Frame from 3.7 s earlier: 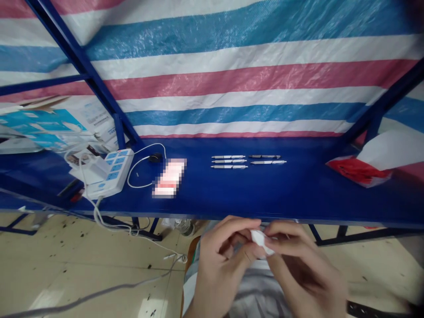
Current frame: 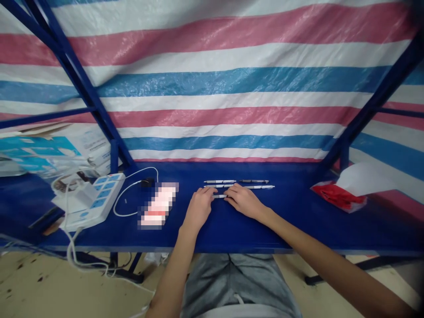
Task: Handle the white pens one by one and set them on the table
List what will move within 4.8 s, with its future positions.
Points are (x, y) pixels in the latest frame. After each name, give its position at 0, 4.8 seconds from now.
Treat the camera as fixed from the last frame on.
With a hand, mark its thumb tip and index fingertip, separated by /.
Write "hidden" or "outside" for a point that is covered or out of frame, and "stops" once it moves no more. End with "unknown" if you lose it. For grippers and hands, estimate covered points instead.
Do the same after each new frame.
left hand: (210, 196)/(219, 192) (195, 263)/(198, 258)

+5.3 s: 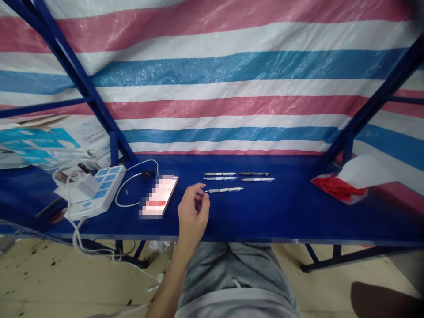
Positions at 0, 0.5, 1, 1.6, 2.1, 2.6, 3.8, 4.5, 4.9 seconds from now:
left hand: (206, 194)/(206, 186) (208, 192)/(210, 186) (208, 194)/(211, 190) (210, 194)/(214, 194) (213, 194)/(214, 194) (214, 193)/(214, 194) (215, 192)/(216, 190) (212, 192)/(217, 193) (212, 190)/(215, 200)

